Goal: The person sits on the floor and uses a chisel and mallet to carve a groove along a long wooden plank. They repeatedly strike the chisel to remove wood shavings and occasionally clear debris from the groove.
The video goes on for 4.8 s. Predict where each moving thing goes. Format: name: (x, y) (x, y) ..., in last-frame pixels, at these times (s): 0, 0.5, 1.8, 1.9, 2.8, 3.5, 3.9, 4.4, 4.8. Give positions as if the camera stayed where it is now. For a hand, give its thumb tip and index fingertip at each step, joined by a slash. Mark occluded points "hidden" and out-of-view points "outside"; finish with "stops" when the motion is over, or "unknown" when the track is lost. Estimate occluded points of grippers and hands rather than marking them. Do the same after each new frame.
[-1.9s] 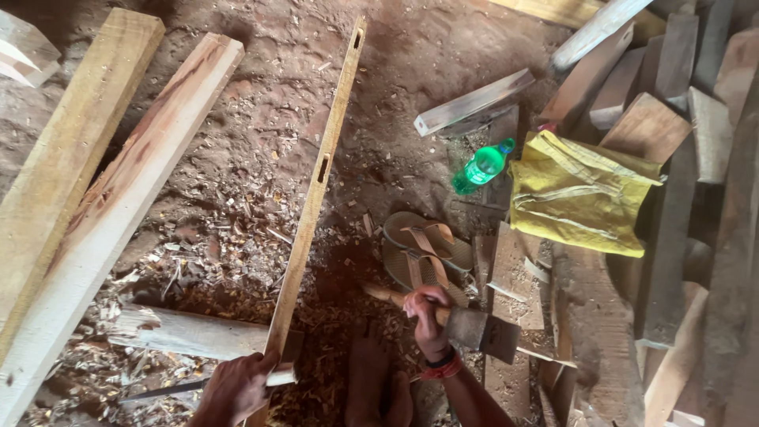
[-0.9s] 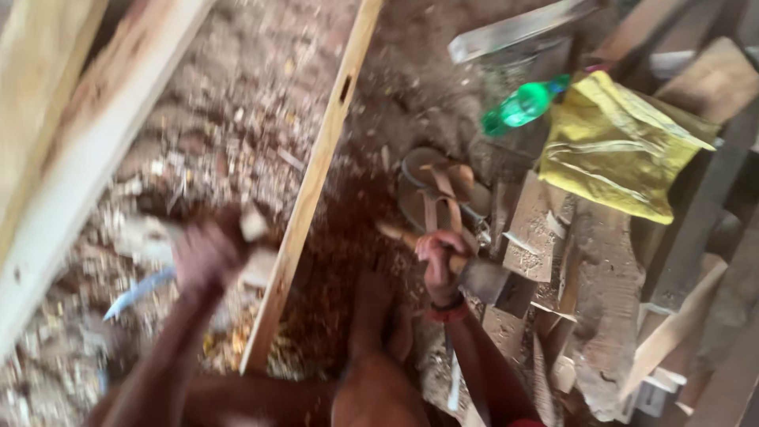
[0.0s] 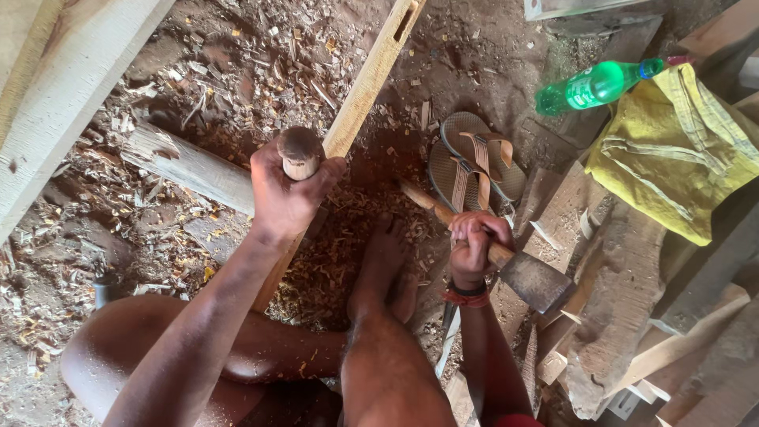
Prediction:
wooden-handled chisel: (300, 164) (336, 176) (342, 162) (342, 165) (356, 187) (359, 154) (341, 162) (319, 147) (358, 131)
adze-like mallet with iron head and wooden handle: (503, 255) (501, 253) (481, 176) (482, 174) (478, 177) (492, 184) (487, 193) (469, 215) outside
left hand: (335, 163)/(324, 167) (367, 179)/(363, 177) (371, 172)/(370, 160) (361, 178)/(370, 163) (388, 207)/(388, 176) (383, 180)/(389, 151) (369, 173)/(362, 154) (350, 169)/(347, 149) (379, 167)/(383, 136)
right hand: (476, 221)/(474, 224) (476, 221)/(474, 224) (444, 145)/(445, 149) (443, 144)/(443, 149) (444, 143)/(452, 140) (450, 148)/(455, 150) (439, 167)/(445, 169) (420, 188)/(421, 189) (687, 170)/(690, 170)

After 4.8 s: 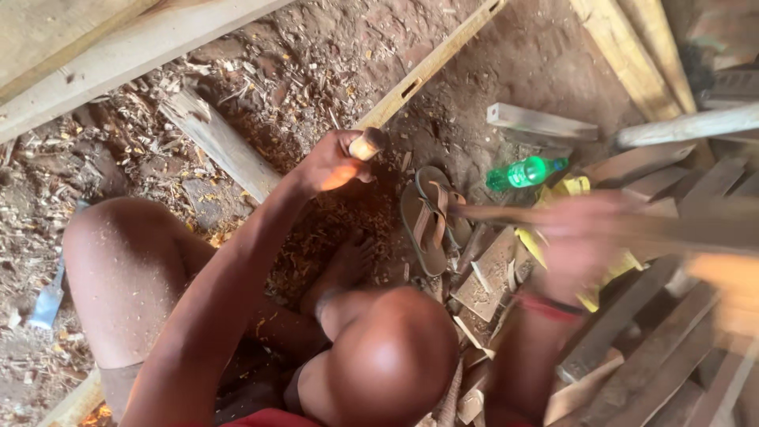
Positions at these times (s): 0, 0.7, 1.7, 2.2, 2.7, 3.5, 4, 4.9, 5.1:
wooden-handled chisel: (361, 148) (366, 163) (373, 149) (315, 205) (270, 256) (345, 158) (246, 173) (301, 124) (308, 146)
adze-like mallet with iron head and wooden handle: (634, 225) (596, 219) (742, 171) (485, 201) (451, 220) (446, 224) (449, 243) (447, 210) (445, 208)
left hand: (369, 179)/(377, 158) (368, 184)/(386, 163) (377, 174)/(380, 163) (339, 205)/(331, 199) (311, 236)/(304, 223) (377, 156)/(386, 139) (303, 203)/(304, 187) (325, 126)/(313, 121) (330, 152)/(327, 144)
right hand: (572, 214)/(573, 213) (534, 229)/(541, 231) (758, 154)/(756, 156) (437, 204)/(440, 206) (428, 199)/(426, 202) (425, 204)/(422, 206) (426, 220)/(424, 223) (422, 188)/(424, 190) (418, 184)/(421, 188)

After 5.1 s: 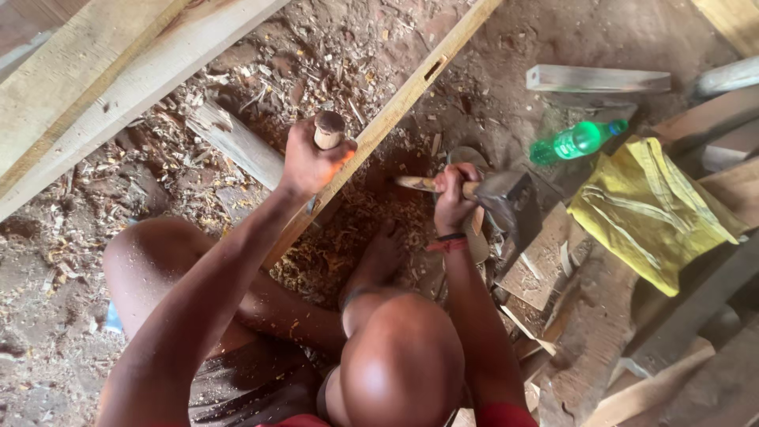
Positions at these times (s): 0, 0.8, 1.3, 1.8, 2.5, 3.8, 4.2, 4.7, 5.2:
wooden-handled chisel: (325, 142) (344, 186) (345, 203) (367, 185) (343, 185) (358, 181) (301, 254) (307, 247) (253, 273)
adze-like mallet with iron head and wooden handle: (480, 192) (469, 201) (696, 242) (614, 216) (531, 178) (478, 204) (474, 196) (477, 205) (477, 212)
left hand: (347, 147)/(344, 138) (360, 206)/(356, 200) (360, 212)/(364, 200) (373, 204)/(378, 195) (366, 198)/(370, 195) (391, 177)/(383, 175) (335, 260)/(334, 253) (354, 275)/(346, 244) (281, 287)/(270, 250)
right hand: (449, 168)/(452, 172) (431, 180)/(435, 183) (565, 196)/(582, 181) (533, 223)/(536, 207) (483, 200)/(483, 205) (455, 169)/(448, 171) (442, 159)/(438, 159) (452, 172)/(451, 177) (446, 186)/(443, 186)

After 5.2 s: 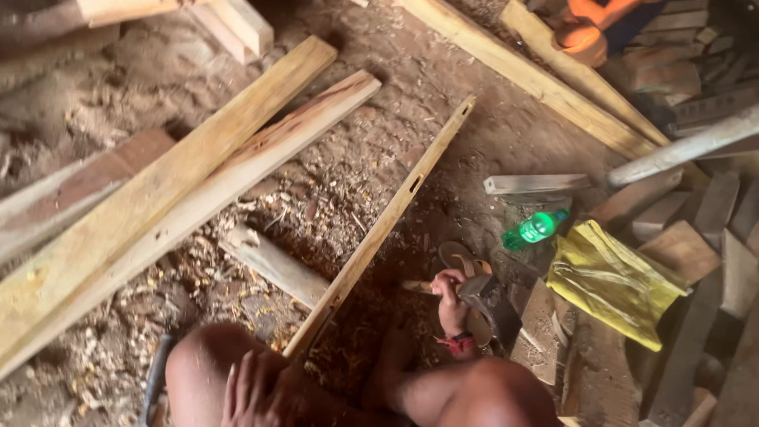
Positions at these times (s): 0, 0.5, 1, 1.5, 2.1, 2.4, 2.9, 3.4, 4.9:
wooden-handled chisel: (279, 380) (293, 370) (361, 325) (297, 354) (308, 256) (319, 286) (312, 242) (336, 255) (367, 270)
adze-like mallet with iron head and wooden handle: (472, 297) (473, 300) (470, 303) (473, 305) (470, 318) (468, 318) (465, 318) (469, 316) (466, 268)
left hand: (306, 391)/(295, 354) (302, 365)/(295, 356) (382, 331)/(379, 331) (306, 340)/(308, 333) (338, 257)/(337, 262) (342, 278)/(341, 285) (327, 256)/(326, 232) (357, 245)/(346, 255) (394, 267)/(383, 275)
right hand: (441, 277)/(438, 277) (443, 279)/(442, 281) (440, 282)/(439, 287) (441, 284)/(440, 286) (439, 298)/(439, 298) (433, 292)/(432, 293) (432, 293)/(429, 295) (433, 292)/(432, 293) (438, 251)/(433, 253)

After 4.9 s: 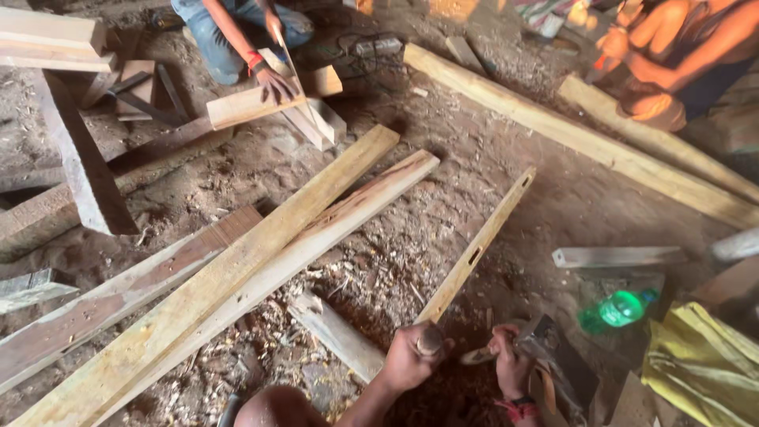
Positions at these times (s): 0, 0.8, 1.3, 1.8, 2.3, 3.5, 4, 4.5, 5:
wooden-handled chisel: (423, 344) (437, 346) (396, 350) (406, 331) (408, 324) (400, 333) (407, 317) (416, 313) (412, 320)
adze-like mallet with iron head and wooden handle: (534, 350) (520, 338) (528, 358) (515, 352) (519, 367) (517, 387) (516, 372) (520, 389) (514, 379)
left hand: (451, 344)/(439, 351) (458, 344)/(450, 345) (417, 347)/(416, 349) (427, 326)/(423, 330) (427, 325)/(426, 327) (416, 324)/(412, 322) (425, 321)/(430, 317) (438, 308)/(435, 306) (437, 327)/(433, 322)
right hand: (501, 329)/(496, 330) (485, 325)/(484, 328) (489, 338)/(489, 342) (472, 331)/(471, 332) (481, 350)/(477, 335) (478, 355)/(480, 356) (474, 343)/(478, 341) (480, 359)/(484, 357) (471, 347)/(473, 346)

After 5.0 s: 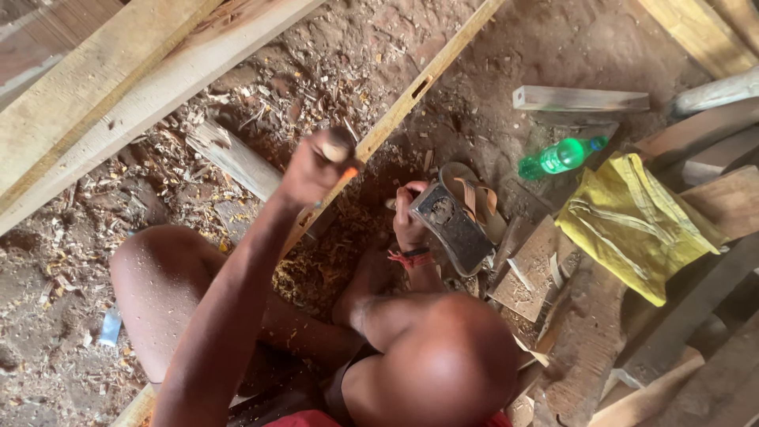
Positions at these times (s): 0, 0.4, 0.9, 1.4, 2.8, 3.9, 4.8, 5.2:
wooden-handled chisel: (332, 154) (359, 158) (368, 159) (363, 167) (380, 169) (373, 145) (317, 187) (200, 228)
adze-like mallet with iron head and wooden handle: (439, 218) (445, 224) (647, 194) (442, 178) (535, 150) (475, 246) (465, 264) (467, 259)
left hand: (362, 163)/(358, 158) (389, 175)/(399, 146) (387, 185)/(395, 150) (375, 184)/(391, 157) (388, 184)/(396, 169) (388, 145)/(375, 131) (353, 177)/(352, 180) (278, 252)/(266, 238)
right hand: (401, 186)/(403, 185) (411, 191)/(412, 192) (597, 181)/(610, 159) (414, 203)/(423, 204) (481, 162)/(480, 172) (446, 218)/(443, 221) (440, 233)/(440, 231) (442, 228)/(440, 232)

